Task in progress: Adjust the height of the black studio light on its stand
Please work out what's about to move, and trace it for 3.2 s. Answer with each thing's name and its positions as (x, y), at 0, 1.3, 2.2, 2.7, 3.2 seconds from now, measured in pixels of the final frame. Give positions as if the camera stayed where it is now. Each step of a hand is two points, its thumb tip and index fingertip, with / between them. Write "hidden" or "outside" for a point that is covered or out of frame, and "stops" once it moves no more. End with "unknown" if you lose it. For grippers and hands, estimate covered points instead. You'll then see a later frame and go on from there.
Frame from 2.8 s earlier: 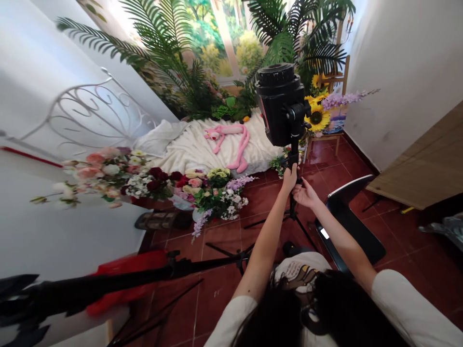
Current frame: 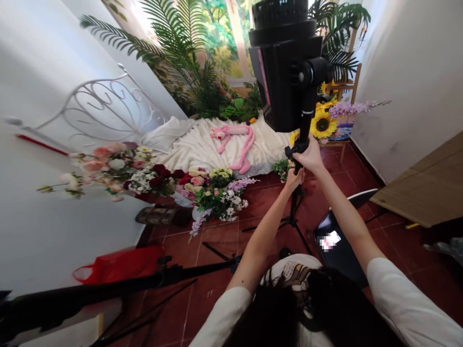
right hand: (288, 148)/(293, 135) (301, 186)/(305, 199) (293, 188)/(304, 203) stops

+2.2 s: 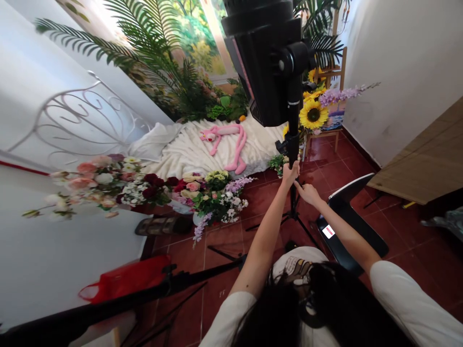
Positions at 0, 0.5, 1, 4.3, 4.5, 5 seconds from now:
left hand: (297, 158)/(297, 173) (297, 160)/(297, 173) (296, 158)/(297, 172) (135, 300)/(163, 278) stops
right hand: (290, 182)/(302, 195) (295, 179)/(303, 191) (292, 180)/(303, 192) (156, 272)/(175, 266) unknown

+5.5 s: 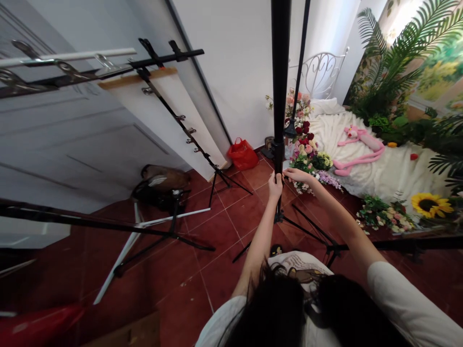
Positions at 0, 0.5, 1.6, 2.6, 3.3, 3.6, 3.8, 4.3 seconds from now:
left hand: (278, 173)/(281, 178) (278, 173)/(282, 178) (266, 168)/(279, 168) (272, 173)/(278, 178) (281, 177)/(279, 176) stops
right hand: (279, 173)/(283, 178) (278, 168)/(283, 176) (264, 161)/(270, 155) (283, 188)/(280, 178) (284, 177)/(279, 171) (283, 169)/(282, 169) (283, 169)/(285, 171) (280, 166)/(288, 172)

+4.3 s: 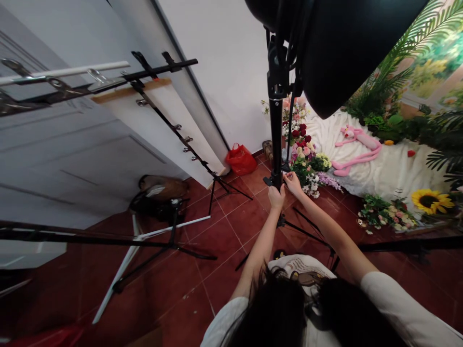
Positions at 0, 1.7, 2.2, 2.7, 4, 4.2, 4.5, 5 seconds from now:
black stand with dome reflector lamp: (276, 120) (280, 164) stops
left hand: (282, 182)/(278, 184) (311, 219)/(307, 212) (450, 243)/(445, 239) (447, 241)/(431, 248) (442, 238)/(430, 245) (444, 239)/(431, 245) stops
right hand: (279, 171)/(287, 176) (362, 235)/(358, 242) (417, 282)/(406, 284) (413, 264)/(398, 268) (420, 252)/(412, 268) (415, 248)/(413, 265) (411, 258)/(421, 277) outside

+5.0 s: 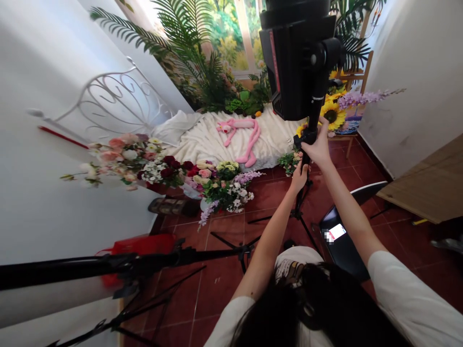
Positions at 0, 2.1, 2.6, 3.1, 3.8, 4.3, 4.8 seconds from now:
black studio light on stand: (300, 62) (297, 106) stops
left hand: (307, 161)/(308, 169) (298, 167)/(303, 164) stops
right hand: (297, 137)/(308, 120) (294, 162)/(299, 154) (307, 185)/(309, 183) (307, 184)/(310, 188) (310, 179)/(310, 187) (306, 185)/(312, 186) (305, 180)/(312, 189)

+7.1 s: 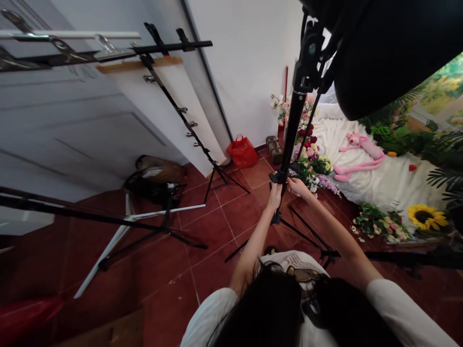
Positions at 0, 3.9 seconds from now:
left hand: (280, 183)/(285, 178) (285, 174)/(286, 183)
right hand: (283, 174)/(287, 185) (292, 188)/(287, 180)

